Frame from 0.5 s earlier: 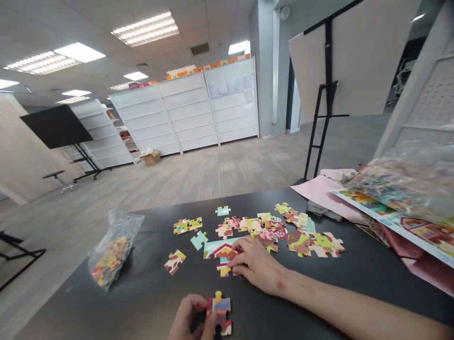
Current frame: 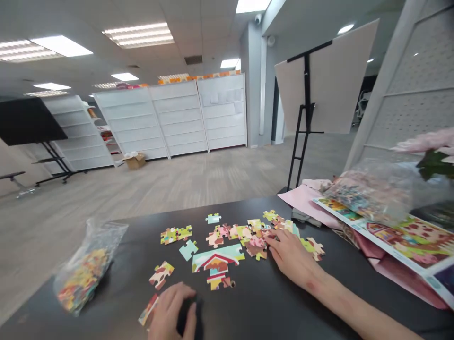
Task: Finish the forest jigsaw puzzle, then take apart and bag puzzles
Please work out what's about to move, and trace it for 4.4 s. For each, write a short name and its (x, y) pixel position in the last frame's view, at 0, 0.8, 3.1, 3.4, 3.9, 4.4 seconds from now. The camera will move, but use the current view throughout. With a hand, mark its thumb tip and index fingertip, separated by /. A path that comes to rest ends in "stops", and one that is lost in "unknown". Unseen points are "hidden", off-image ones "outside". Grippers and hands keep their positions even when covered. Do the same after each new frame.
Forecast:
red barn window puzzle piece: (267, 235) (270, 234) hidden (197, 281) (199, 277) (197, 273)
left hand: (197, 301)/(202, 290) (219, 287)/(222, 266) unknown
right hand: (272, 243)/(264, 243) (273, 240)/(271, 233) (238, 295)/(231, 290) (239, 293)/(230, 291) (238, 291)/(222, 288) (239, 292)/(220, 288)

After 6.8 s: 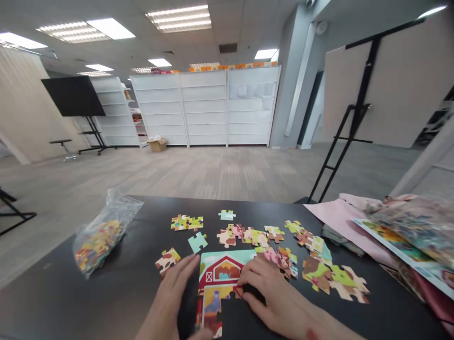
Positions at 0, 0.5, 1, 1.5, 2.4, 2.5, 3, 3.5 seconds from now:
red barn puzzle piece with green edge: hidden hidden hidden hidden (269, 258) (269, 261) (265, 277) (244, 307)
pink puzzle piece: (272, 257) (274, 255) (275, 256) (277, 245) hidden hidden hidden hidden
left hand: (204, 311)/(195, 258) (206, 312)/(208, 278) (198, 301)/(202, 274) (197, 301)/(203, 277) (197, 301)/(205, 278) (195, 300)/(204, 274) (202, 305)/(206, 285) (202, 317)/(208, 293)
right hand: (249, 293)/(241, 295) (275, 248)/(270, 243) (278, 263)/(272, 252) (274, 243)/(271, 236) (263, 262)/(268, 258) (264, 265)/(266, 263) (278, 286)/(256, 273) outside/(252, 299)

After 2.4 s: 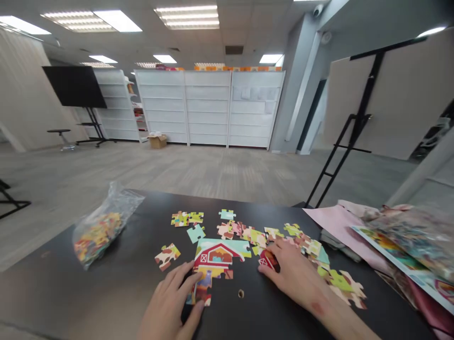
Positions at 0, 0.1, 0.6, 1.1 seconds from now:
red barn puzzle piece with green edge: (268, 260) (268, 263) (266, 278) (244, 306)
left hand: (196, 298)/(205, 276) (194, 297)/(204, 272) (201, 302)/(206, 282) (201, 314)/(208, 291)
right hand: (263, 263)/(268, 260) (264, 266)/(265, 264) (278, 287)/(257, 273) outside/(251, 299)

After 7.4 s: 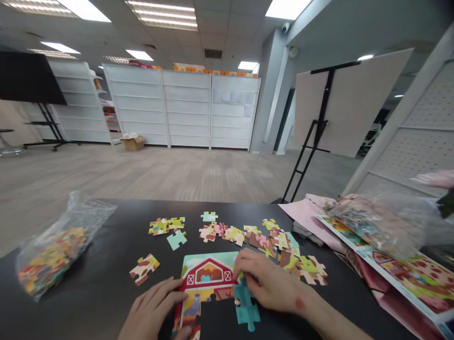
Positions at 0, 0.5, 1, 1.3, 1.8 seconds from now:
puzzle piece with cartoon farmer: (246, 304) (249, 272) (235, 298) (232, 289) (229, 291)
left hand: (184, 322)/(185, 296) (183, 319)/(187, 296) (186, 312)/(184, 293) stops
right hand: (252, 282)/(236, 286) (253, 283)/(240, 269) (240, 297)/(243, 289) (235, 290)/(242, 286) (232, 285)/(240, 286)

